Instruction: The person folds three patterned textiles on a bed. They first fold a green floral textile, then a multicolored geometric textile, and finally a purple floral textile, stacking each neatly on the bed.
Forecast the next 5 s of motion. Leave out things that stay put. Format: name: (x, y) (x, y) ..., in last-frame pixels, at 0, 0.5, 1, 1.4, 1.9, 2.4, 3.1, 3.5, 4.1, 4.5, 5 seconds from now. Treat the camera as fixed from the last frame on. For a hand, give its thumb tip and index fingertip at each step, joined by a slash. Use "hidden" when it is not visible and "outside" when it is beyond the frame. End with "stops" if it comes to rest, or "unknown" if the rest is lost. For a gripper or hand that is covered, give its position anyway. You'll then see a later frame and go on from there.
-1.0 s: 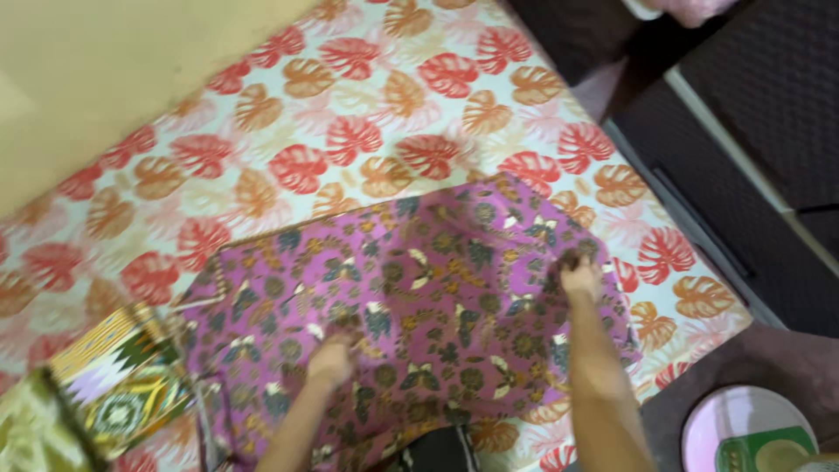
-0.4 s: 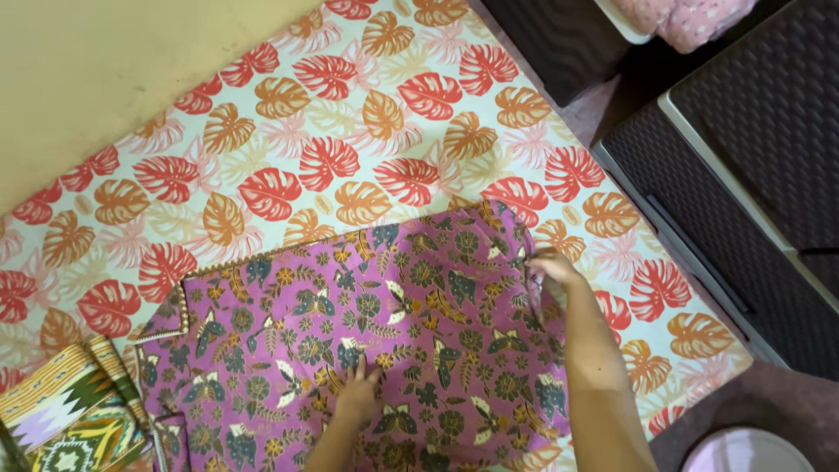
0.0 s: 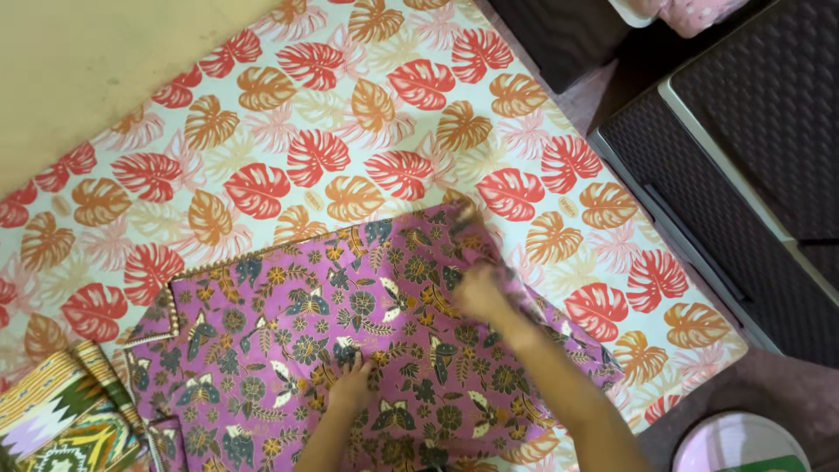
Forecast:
purple floral textile: (367, 351) (365, 354) (376, 344) (387, 339) (386, 339) (388, 318) (382, 333) (384, 331) (393, 331) (404, 339) (370, 341)
left hand: (375, 390)/(373, 358) (372, 394)/(374, 364) (366, 397)/(372, 369) (361, 393)/(373, 369) (375, 364)/(367, 352) (336, 308)/(326, 283) (291, 245)/(286, 240) (311, 250)/(305, 240) (237, 320)/(215, 309) (173, 330)/(159, 301) (217, 334)/(210, 319)
right hand: (463, 299)/(465, 299) (493, 254)/(502, 237) (561, 193)/(570, 176) (458, 219)/(476, 207) (578, 207)/(580, 206) (591, 176)/(589, 178) (585, 180)/(584, 186) (582, 191)/(589, 170) (340, 342)/(348, 329) (355, 327)/(360, 323) (359, 320)/(356, 330)

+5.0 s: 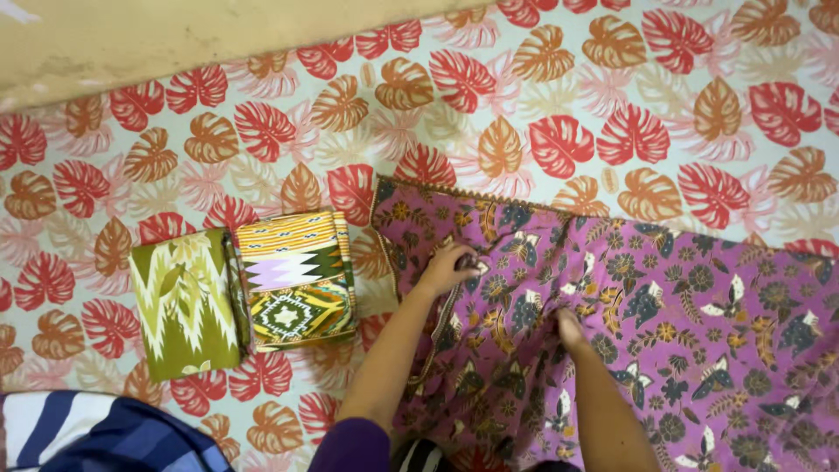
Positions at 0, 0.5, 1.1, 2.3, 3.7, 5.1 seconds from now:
purple floral textile: (610, 341) (605, 338) (598, 365) (609, 354) (579, 358) (623, 370)
left hand: (476, 275)/(469, 258) (356, 171)/(350, 163) (384, 316)/(359, 300) (377, 364)/(388, 356) outside/(611, 454) (581, 356)/(570, 347)
right hand: (560, 312)/(550, 320) (560, 309)/(555, 320) (554, 315)/(550, 324) (637, 463)/(636, 464) outside outside

